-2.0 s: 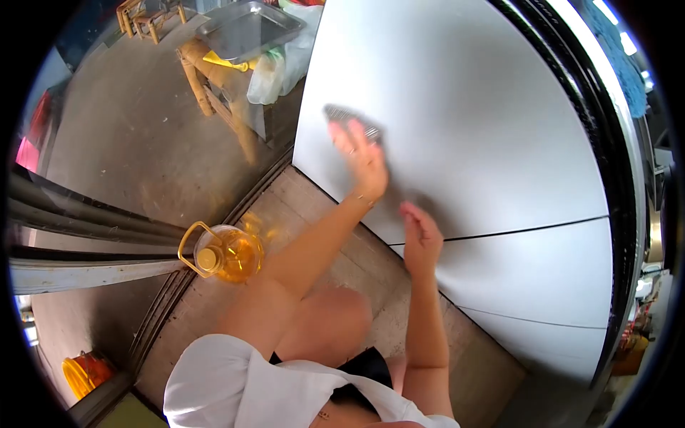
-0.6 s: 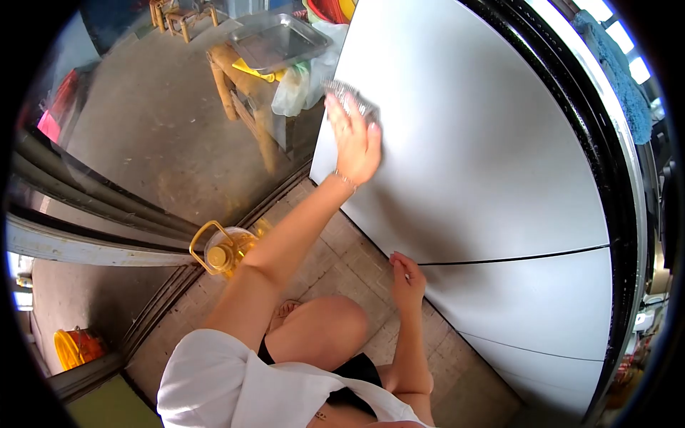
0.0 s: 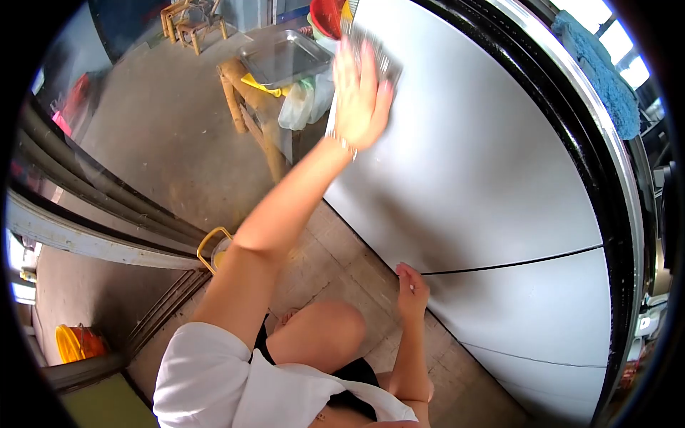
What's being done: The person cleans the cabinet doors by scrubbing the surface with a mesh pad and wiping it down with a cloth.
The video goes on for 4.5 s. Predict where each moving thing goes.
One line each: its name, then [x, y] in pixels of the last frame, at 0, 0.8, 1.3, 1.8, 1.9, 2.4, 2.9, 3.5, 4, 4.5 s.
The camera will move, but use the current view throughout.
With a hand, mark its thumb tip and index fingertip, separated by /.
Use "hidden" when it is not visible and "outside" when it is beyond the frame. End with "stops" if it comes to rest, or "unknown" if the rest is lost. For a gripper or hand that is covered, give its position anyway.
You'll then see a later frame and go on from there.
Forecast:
gray silver mesh cloth: [370, 59] [421, 119] [366, 168] [341, 199] [339, 192] [337, 158] [333, 156] [346, 130] [351, 216] [336, 203]
left hand: [386, 89]/[362, 49] [434, 156]/[420, 116] [378, 182]/[354, 164] [346, 196]/[335, 195] [340, 191]/[330, 189] [356, 171]/[333, 160] [357, 172]/[334, 157] [361, 151]/[334, 127] [355, 215]/[348, 213] [337, 198]/[349, 197]
right hand: [403, 273]/[401, 267] [405, 277]/[403, 271] [369, 257]/[364, 251] [361, 282]/[358, 278] [364, 281]/[362, 278] [363, 281]/[361, 279] [363, 284]/[361, 282] [360, 283]/[358, 280] [359, 273]/[355, 271] [377, 276]/[373, 272]

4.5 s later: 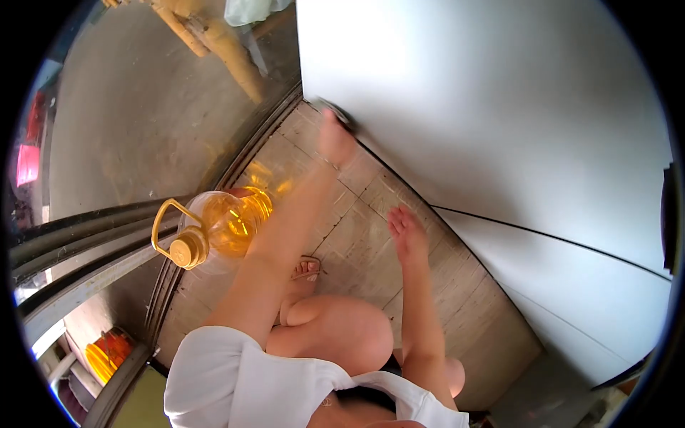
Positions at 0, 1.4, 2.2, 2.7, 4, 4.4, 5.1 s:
gray silver mesh cloth: [336, 114] [406, 184] [457, 213] [467, 216] [421, 195] [536, 162] [498, 150]
left hand: [336, 108]/[355, 104] [410, 178]/[413, 184] [453, 205]/[452, 208] [465, 210]/[464, 213] [418, 191]/[413, 193] [519, 165]/[535, 153] [487, 152]/[491, 143]
right hand: [405, 214]/[399, 206] [424, 190]/[416, 185] [470, 222]/[473, 218] [483, 222]/[483, 218] [431, 199]/[431, 196] [527, 213]/[553, 180] [487, 187]/[501, 164]

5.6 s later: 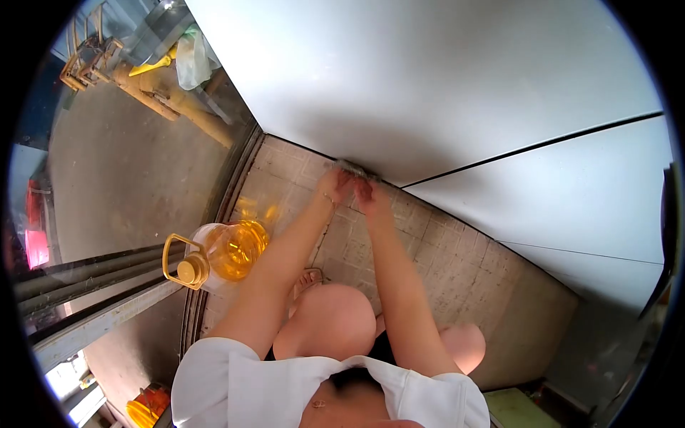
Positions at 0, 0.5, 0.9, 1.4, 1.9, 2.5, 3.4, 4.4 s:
gray silver mesh cloth: [355, 170] [350, 166] [352, 167] outside [347, 154] [304, 103] [466, 187] [489, 167]
left hand: [342, 166]/[350, 164] [329, 153]/[354, 150] [328, 150]/[355, 147] outside [356, 174]/[354, 154] [337, 122]/[314, 103] [439, 200]/[458, 189] [458, 182]/[481, 168]
right hand: [372, 179]/[366, 176] [377, 173]/[374, 168] [377, 173]/[375, 168] [500, 53]/[482, 37] [368, 164]/[364, 162] [376, 133]/[361, 109] [446, 216]/[464, 193] [460, 193]/[490, 163]

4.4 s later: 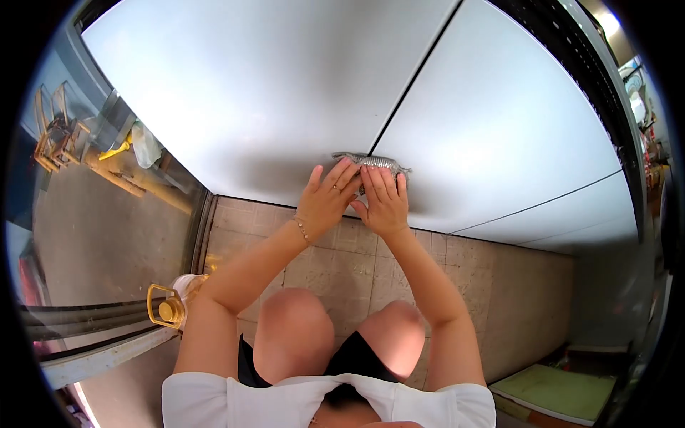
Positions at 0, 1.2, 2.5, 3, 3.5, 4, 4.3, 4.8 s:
gray silver mesh cloth: [371, 166] [451, 175] [409, 172] [418, 163] [466, 127] [487, 181] [466, 201] [561, 181]
left hand: [351, 188]/[363, 169] [409, 183]/[441, 172] [379, 199]/[393, 176] [383, 194]/[400, 171] [420, 168]/[441, 142] [449, 192]/[473, 181] [432, 211]/[453, 199] [528, 195]/[548, 180]
right hand: [352, 196]/[369, 163] [418, 192]/[446, 170] [378, 203]/[402, 175] [384, 199]/[407, 169] [424, 173]/[460, 132] [455, 199]/[481, 180] [438, 207]/[460, 196] [541, 196]/[554, 184]

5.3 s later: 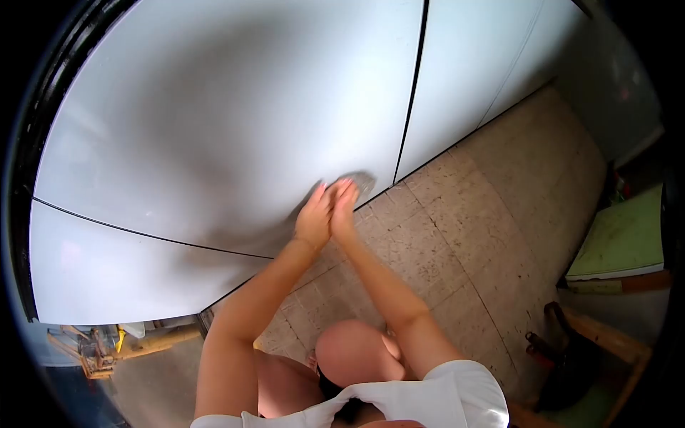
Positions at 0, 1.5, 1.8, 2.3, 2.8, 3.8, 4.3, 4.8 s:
gray silver mesh cloth: [354, 185] [370, 178] [357, 191] [337, 181] [327, 192] [340, 58] outside [381, 77]
left hand: [337, 212]/[349, 187] [354, 210]/[359, 186] [349, 218]/[352, 195] [337, 211]/[332, 186] [327, 219]/[322, 196] [328, 132]/[310, 91] [325, 41]/outside [347, 123]/[354, 81]
right hand: [341, 193]/[343, 177] [366, 191]/[360, 181] [359, 198]/[357, 188] [327, 204]/[330, 182] [316, 215]/[319, 192] [309, 126]/[317, 80] [306, 11]/outside [357, 105]/[368, 70]

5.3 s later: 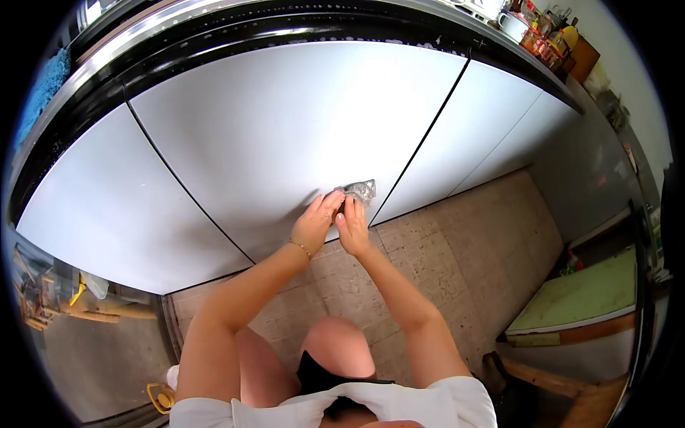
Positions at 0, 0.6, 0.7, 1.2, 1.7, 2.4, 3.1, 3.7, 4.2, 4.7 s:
gray silver mesh cloth: [355, 194] [346, 199] [355, 185] [300, 221] [260, 160] [272, 226] [325, 235] [321, 241] [331, 241] [350, 235]
left hand: [337, 214]/[349, 190] [326, 218]/[335, 194] [330, 210]/[339, 184] [276, 243]/[283, 222] [231, 206]/[234, 181] [244, 256]/[246, 240] [243, 255]/[239, 235] [247, 257]/[246, 237] unknown
right hand: [343, 205]/[354, 184] [339, 212]/[347, 190] [345, 201]/[353, 180] [287, 239]/[293, 221] [239, 186]/[235, 166] [255, 240]/[256, 227] [323, 234]/[332, 232] [326, 240]/[330, 235] [344, 238]/[338, 230] [356, 231]/[351, 224]

